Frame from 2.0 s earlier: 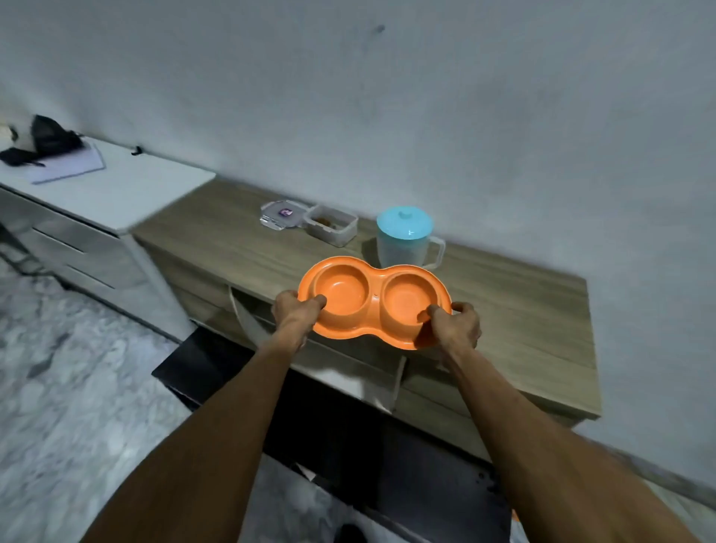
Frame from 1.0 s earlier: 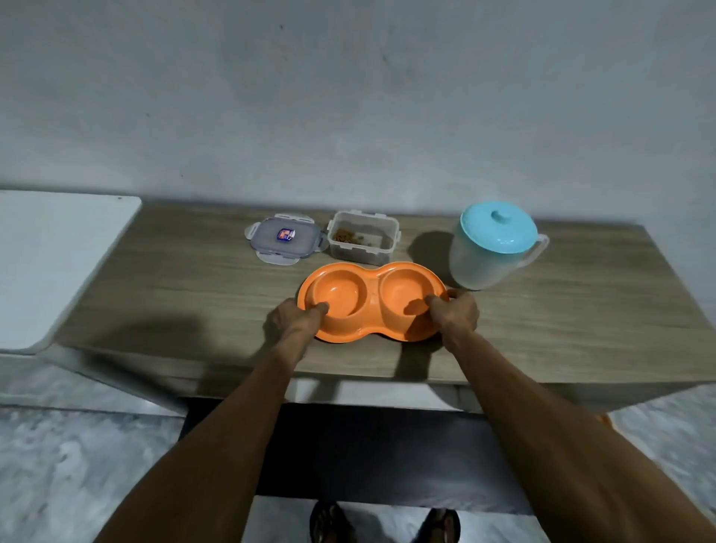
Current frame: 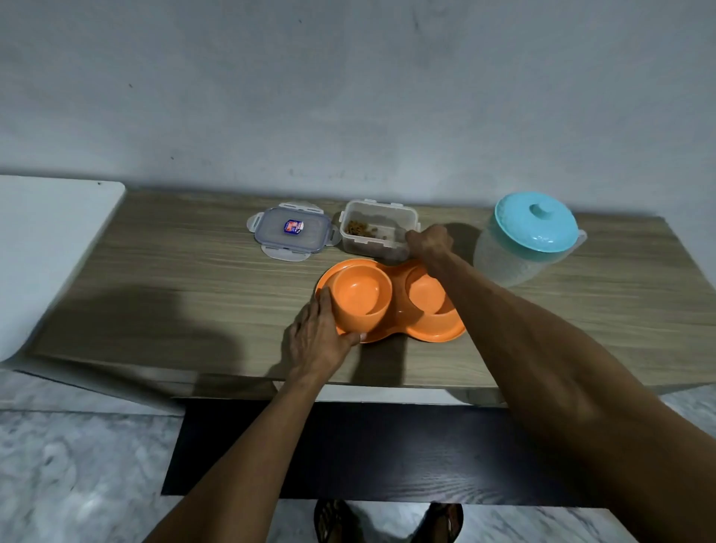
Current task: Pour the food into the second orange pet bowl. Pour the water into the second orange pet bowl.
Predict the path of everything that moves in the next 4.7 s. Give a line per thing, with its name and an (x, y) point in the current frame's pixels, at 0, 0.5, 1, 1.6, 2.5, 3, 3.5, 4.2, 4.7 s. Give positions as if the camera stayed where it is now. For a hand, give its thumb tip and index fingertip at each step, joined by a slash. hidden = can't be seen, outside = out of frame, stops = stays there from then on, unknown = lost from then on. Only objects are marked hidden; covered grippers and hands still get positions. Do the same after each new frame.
clear plastic food box: (378, 231) (377, 219) (369, 248) (363, 273) (388, 223) (383, 226) stops
water pitcher with blue lid: (526, 238) (526, 238) (526, 238) (526, 238) (526, 238) (526, 238) (526, 238) (512, 237) (501, 238)
left hand: (366, 336)/(322, 283) (362, 335)/(317, 284) (357, 333)/(318, 282) (353, 336)/(320, 289) (361, 337)/(321, 289) (364, 335)/(322, 286) (358, 334)/(315, 286) (434, 320)/(396, 275) (428, 313)/(394, 275)
right hand: (405, 228)/(415, 241) (404, 220)/(414, 227) (388, 279)/(400, 270) (380, 308)/(392, 295) (407, 234)/(425, 230) (414, 227)/(414, 227) (421, 218)/(423, 217) (579, 216)/(568, 224) (549, 216)/(553, 231)

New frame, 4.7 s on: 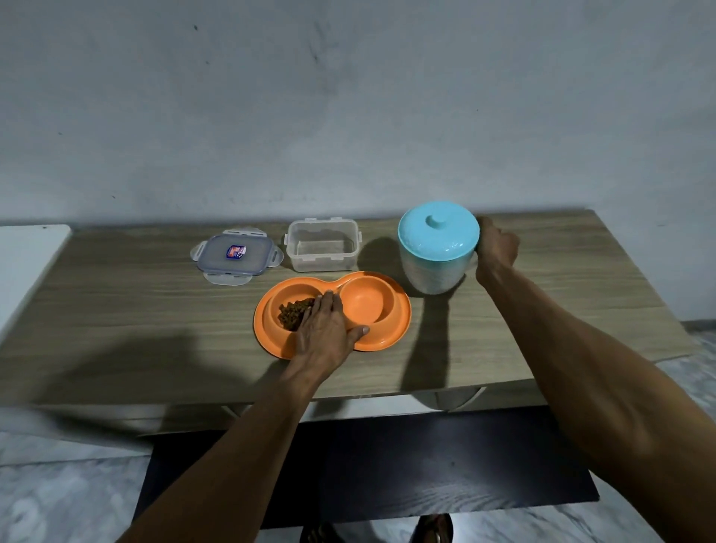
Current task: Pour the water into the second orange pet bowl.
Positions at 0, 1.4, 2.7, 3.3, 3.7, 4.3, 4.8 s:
water pitcher with blue lid: (437, 246) (392, 273) (397, 270) (397, 270) (399, 270) (424, 246) (431, 232)
left hand: (367, 324)/(334, 290) (341, 328)/(336, 306) (349, 331)/(336, 290) (349, 332)/(337, 290) (349, 332)/(338, 290) (349, 328)/(336, 291) (353, 326)/(341, 288)
right hand: (474, 222)/(477, 236) (408, 208)/(419, 237) (413, 199)/(421, 229) (410, 199)/(420, 229) (421, 201)/(431, 231) (470, 211)/(475, 226) (465, 216)/(467, 225)

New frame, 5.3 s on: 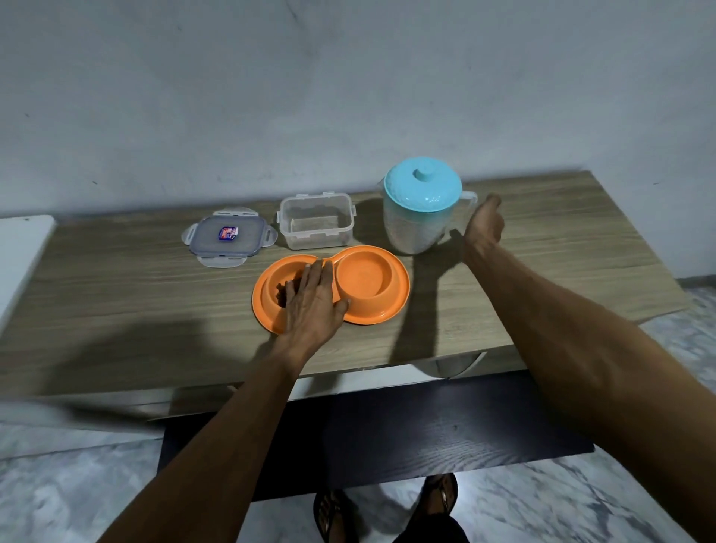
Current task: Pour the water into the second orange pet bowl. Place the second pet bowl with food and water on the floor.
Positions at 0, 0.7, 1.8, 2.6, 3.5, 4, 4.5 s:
orange double pet bowl: (331, 288) (327, 286) (701, 368) outside (691, 334) (629, 358) (625, 361)
left hand: (347, 297)/(328, 260) (274, 289)/(257, 303) (619, 344)/(571, 343) outside (662, 335)/(647, 341) (608, 361)/(600, 363) (608, 363)/(600, 366)
right hand: (492, 197)/(467, 211) (377, 270)/(399, 282) outside outside outside (659, 359)/(661, 360) (653, 362)/(655, 364)

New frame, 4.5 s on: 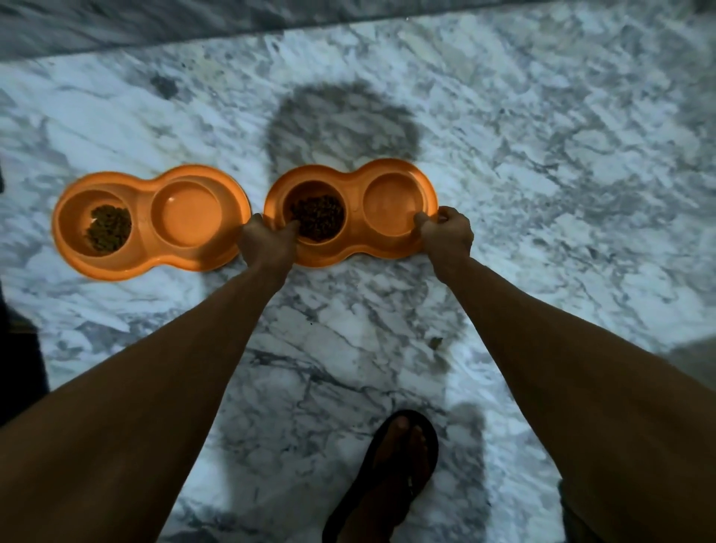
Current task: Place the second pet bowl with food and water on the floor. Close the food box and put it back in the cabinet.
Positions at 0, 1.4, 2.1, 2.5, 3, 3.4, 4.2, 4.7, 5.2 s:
orange double pet bowl: (351, 212) (370, 229) stops

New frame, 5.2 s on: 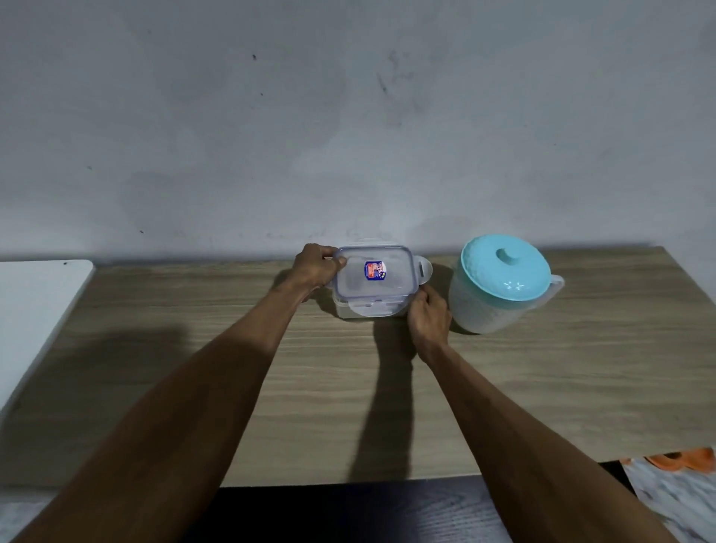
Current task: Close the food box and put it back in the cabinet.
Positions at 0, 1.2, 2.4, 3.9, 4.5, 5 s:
clear plastic food box: (376, 293) (369, 299) (371, 294) (368, 325) (390, 526) (358, 497)
clip-on box lid with sticker: (375, 272) (369, 275) (372, 278) (369, 301) (385, 472) (358, 462)
left hand: (344, 260)/(336, 256) (363, 293)/(343, 277) (366, 290)/(344, 274) (332, 334)/(334, 344) outside outside
right hand: (425, 294)/(410, 289) (369, 324)/(363, 246) (355, 303)/(380, 245) (402, 325)/(399, 326) outside outside/(385, 532)

